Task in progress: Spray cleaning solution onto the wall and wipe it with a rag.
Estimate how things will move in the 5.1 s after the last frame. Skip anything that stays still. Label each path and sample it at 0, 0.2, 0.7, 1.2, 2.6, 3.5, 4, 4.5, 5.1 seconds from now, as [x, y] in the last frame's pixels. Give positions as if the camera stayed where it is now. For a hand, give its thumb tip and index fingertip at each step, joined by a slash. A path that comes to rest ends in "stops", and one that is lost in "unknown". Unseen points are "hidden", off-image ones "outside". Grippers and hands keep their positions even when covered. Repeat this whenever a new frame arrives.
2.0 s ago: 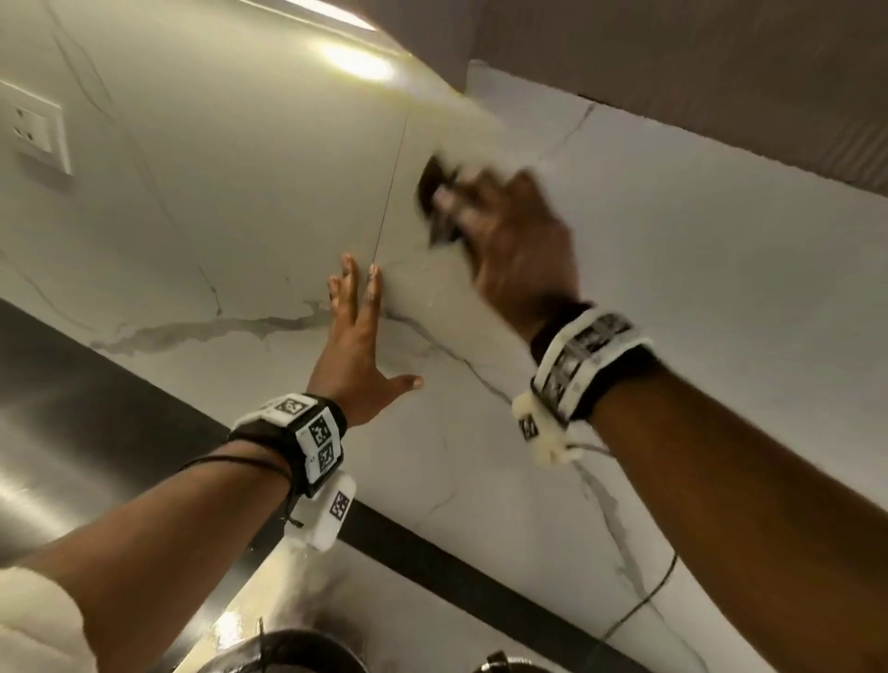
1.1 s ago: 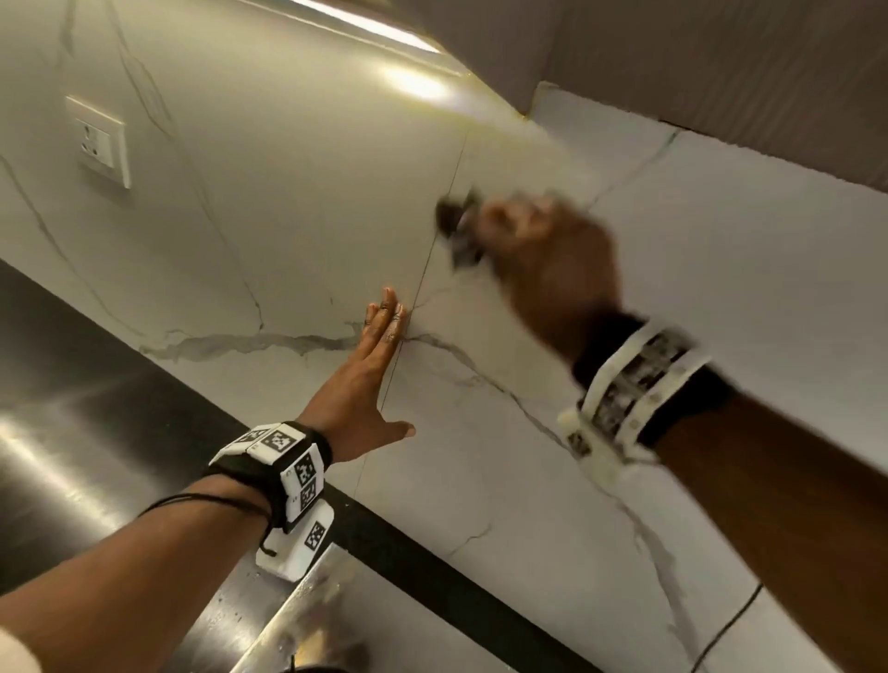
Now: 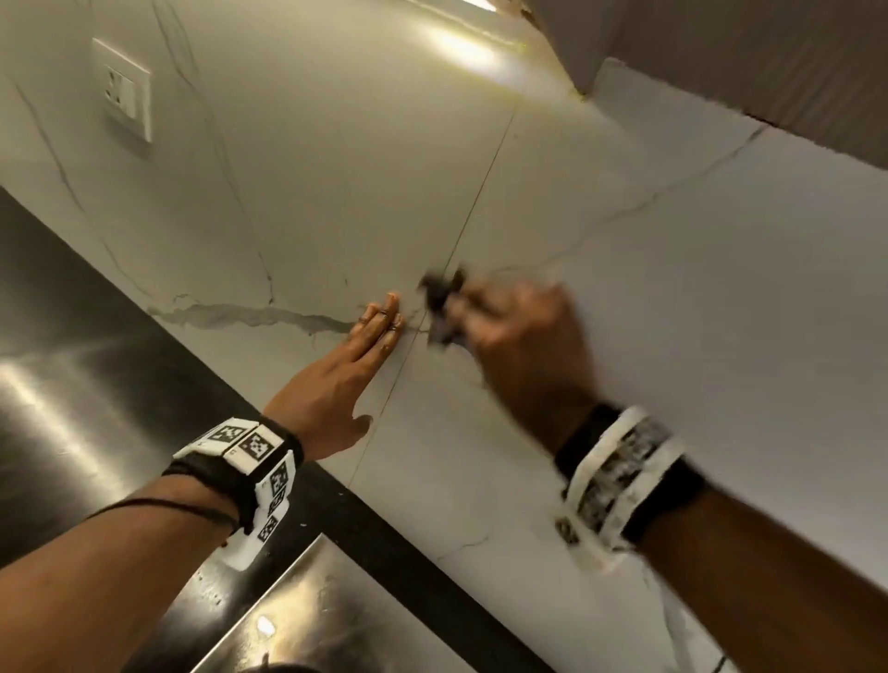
dark cleaning rag: [441, 304] [391, 415] [359, 447] [385, 449] [418, 554] [485, 446] [535, 392] [513, 433] [515, 405]
left hand: [372, 415]/[395, 314] [354, 413]/[394, 314] [341, 401]/[392, 320] [356, 409]/[392, 319] [418, 430]/[443, 339] [413, 429]/[443, 340] [451, 439]/[464, 336] [490, 446]/[493, 320] [487, 449]/[476, 310]
right hand: [474, 314]/[456, 301] [421, 426]/[413, 413] [382, 482]/[373, 465] [418, 472]/[405, 459] [443, 588]/[442, 573] [527, 476]/[505, 447] [571, 429]/[552, 393] [552, 465]/[527, 432] [570, 421]/[535, 398]

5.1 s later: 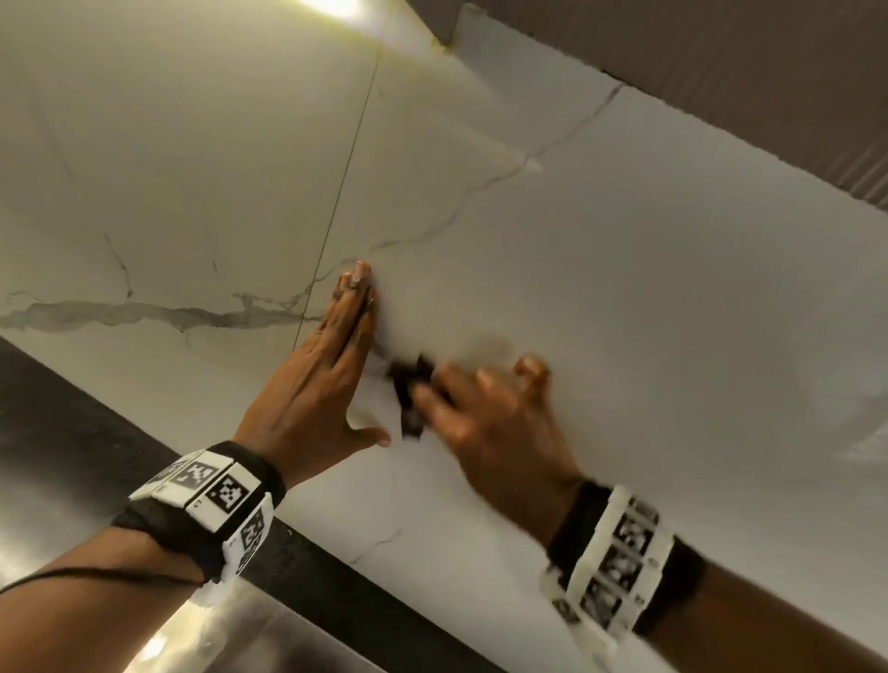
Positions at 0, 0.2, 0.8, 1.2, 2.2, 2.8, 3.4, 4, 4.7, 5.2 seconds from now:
dark cleaning rag: [409, 391] [525, 87] [504, 170] [461, 459] [595, 175] [522, 360] [376, 591] [471, 447] [550, 348] [740, 143]
left hand: [388, 440]/[362, 292] [394, 444]/[364, 293] [392, 463]/[375, 316] [401, 461]/[401, 317] [420, 478]/[443, 327] [413, 472]/[442, 330] [415, 474]/[439, 330] [415, 470]/[440, 328] [416, 465]/[442, 330] [466, 459]/[473, 301]
right hand: [465, 403]/[431, 381] [556, 140]/[533, 71] [536, 214]/[511, 159] [524, 484]/[481, 452] [630, 223]/[610, 163] [561, 386]/[541, 356] [423, 631]/[405, 610] [519, 474]/[492, 447] [599, 377]/[569, 345] [759, 193]/[758, 121]

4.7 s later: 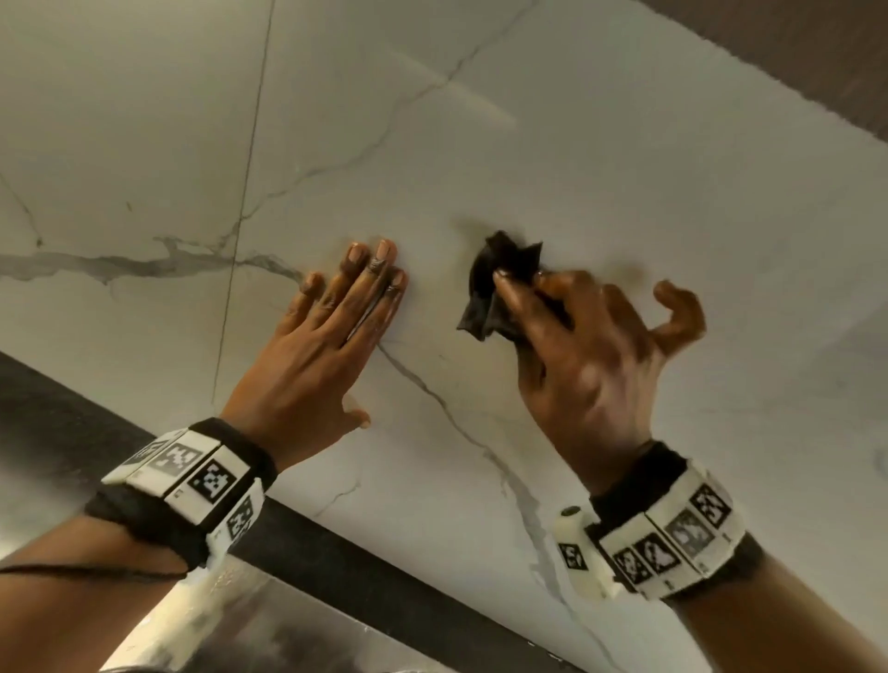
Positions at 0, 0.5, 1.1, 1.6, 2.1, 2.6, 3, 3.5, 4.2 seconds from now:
dark cleaning rag: [497, 284] [689, 37] [773, 59] [547, 356] [401, 546] [412, 474] [365, 558] [446, 515] [579, 383]
left hand: [368, 415]/[385, 270] [416, 405]/[414, 235] [425, 415]/[424, 258] [426, 422]/[431, 270] [409, 435]/[417, 293] [414, 427]/[416, 296] [414, 436]/[413, 295] [448, 449]/[457, 314] [463, 446]/[473, 304]
right hand: [547, 313]/[516, 280] [708, 96]/[709, 8] [785, 103]/[797, 23] [589, 378]/[563, 347] [436, 574]/[426, 563] [458, 489]/[426, 467] [412, 595]/[395, 579] [490, 525]/[462, 513] [617, 405]/[597, 379]

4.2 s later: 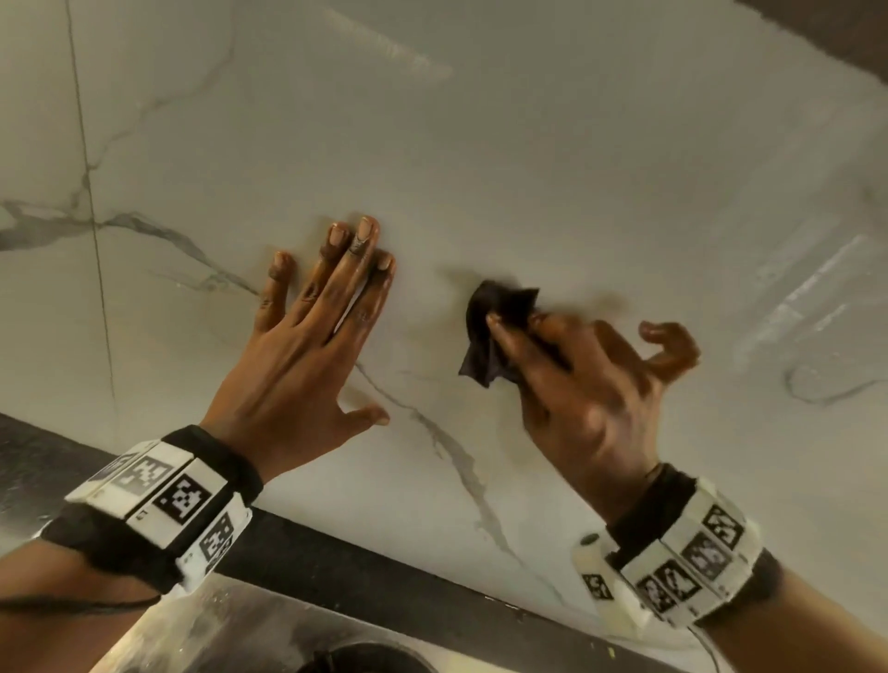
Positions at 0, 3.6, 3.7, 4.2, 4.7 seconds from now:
dark cleaning rag: [494, 329] [505, 286] [628, 321] [642, 351] [728, 546]
left hand: [385, 409]/[371, 251] [488, 427]/[492, 280] [455, 416]/[484, 254] [444, 418]/[474, 257] [445, 433]/[481, 251]
right hand: [534, 348]/[511, 323] [518, 348]/[551, 283] [598, 374]/[643, 332] [586, 391]/[642, 353] [714, 523]/[725, 541]

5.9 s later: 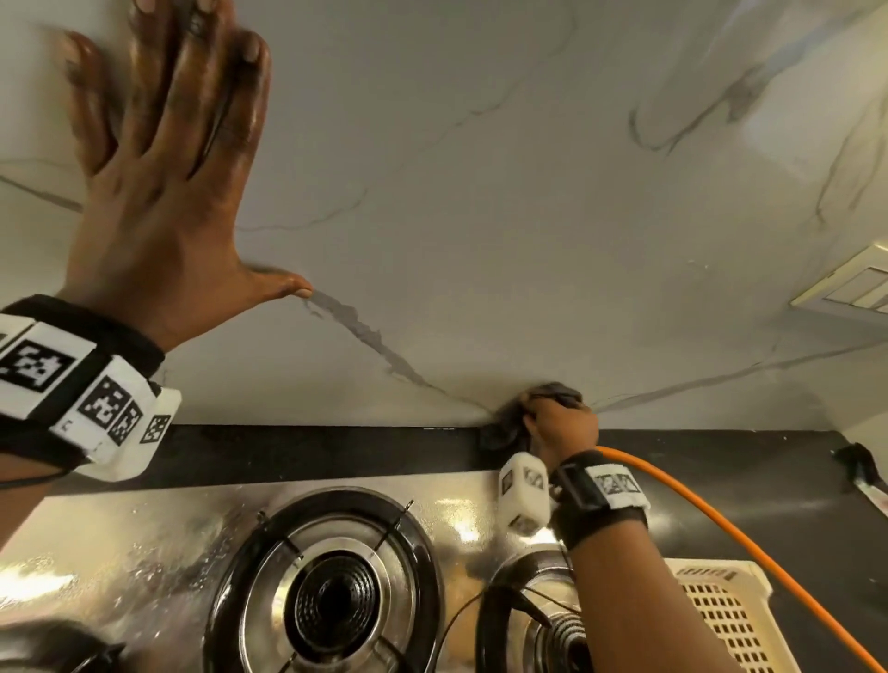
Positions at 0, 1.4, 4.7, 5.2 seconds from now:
dark cleaning rag: [520, 413] [473, 427] [481, 398] [439, 333]
left hand: [312, 276]/[239, 61] [322, 285]/[244, 55] [314, 311]/[260, 86] [284, 310]/[253, 79]
right hand: [524, 402]/[530, 398] [525, 385]/[524, 378] [494, 403]/[503, 407] [518, 386]/[523, 385]

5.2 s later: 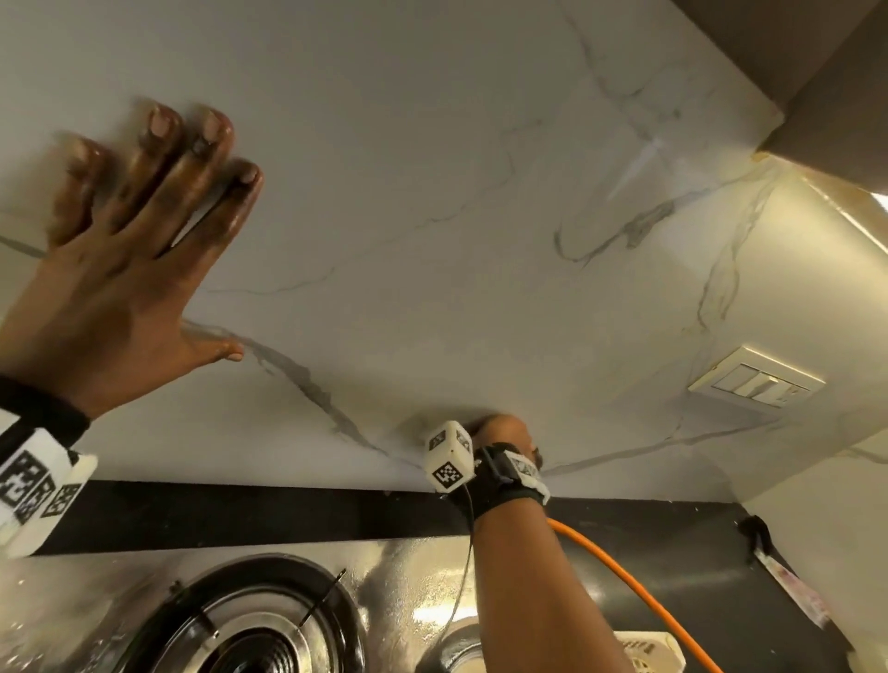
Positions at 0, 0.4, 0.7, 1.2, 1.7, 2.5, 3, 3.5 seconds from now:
dark cleaning rag: [387, 395] [342, 313] [291, 219] [251, 447] outside outside outside outside
left hand: [238, 366]/[247, 172] [171, 344]/[116, 130] [147, 373]/[94, 159] [69, 571]/[38, 438] outside outside outside outside

